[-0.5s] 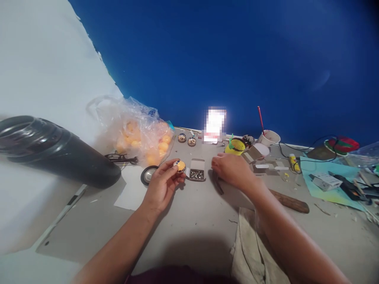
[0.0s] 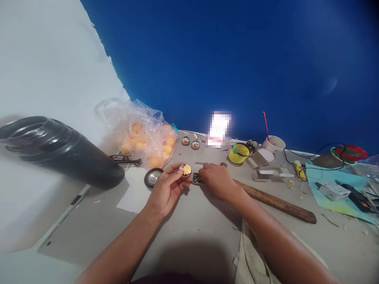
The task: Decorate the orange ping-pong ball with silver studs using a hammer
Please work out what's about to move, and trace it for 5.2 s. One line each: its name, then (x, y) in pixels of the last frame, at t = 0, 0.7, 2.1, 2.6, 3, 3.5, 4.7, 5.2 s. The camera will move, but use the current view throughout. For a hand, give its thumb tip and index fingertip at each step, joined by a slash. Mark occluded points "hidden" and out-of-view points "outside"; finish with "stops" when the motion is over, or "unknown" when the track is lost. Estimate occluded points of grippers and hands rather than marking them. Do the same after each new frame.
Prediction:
orange ping-pong ball with silver studs: (186, 170) (188, 172) (190, 172) (190, 173) (191, 174) (191, 174) (193, 175) (193, 178)
claw hammer with wooden handle: (265, 198) (265, 198) (265, 198) (265, 198) (265, 198) (265, 198) (265, 198) (257, 192)
left hand: (185, 171)/(185, 165) (186, 171)/(187, 167) (192, 173)/(190, 165) (191, 174)/(192, 165) (193, 175)/(193, 168) (193, 175)/(192, 168) (194, 178)/(193, 168) (194, 177)/(197, 171)
right hand: (204, 175)/(204, 178) (206, 176)/(204, 176) (201, 174)/(201, 174) (200, 174)/(200, 175) (197, 177)/(197, 177) (197, 177)/(197, 178) (196, 178)/(200, 177) (232, 188)/(234, 179)

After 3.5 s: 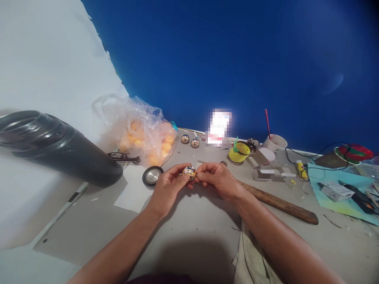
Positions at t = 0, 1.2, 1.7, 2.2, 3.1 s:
claw hammer with wooden handle: (267, 198) (267, 198) (258, 192) (256, 178) (243, 171)
left hand: (192, 173)/(191, 166) (192, 177)/(192, 167) (192, 175)/(196, 169) (196, 180)/(192, 166) (197, 183)/(193, 171)
right hand: (196, 176)/(196, 177) (195, 176)/(199, 175) (232, 187)/(234, 178) (234, 167)/(228, 165) (215, 175)/(199, 167)

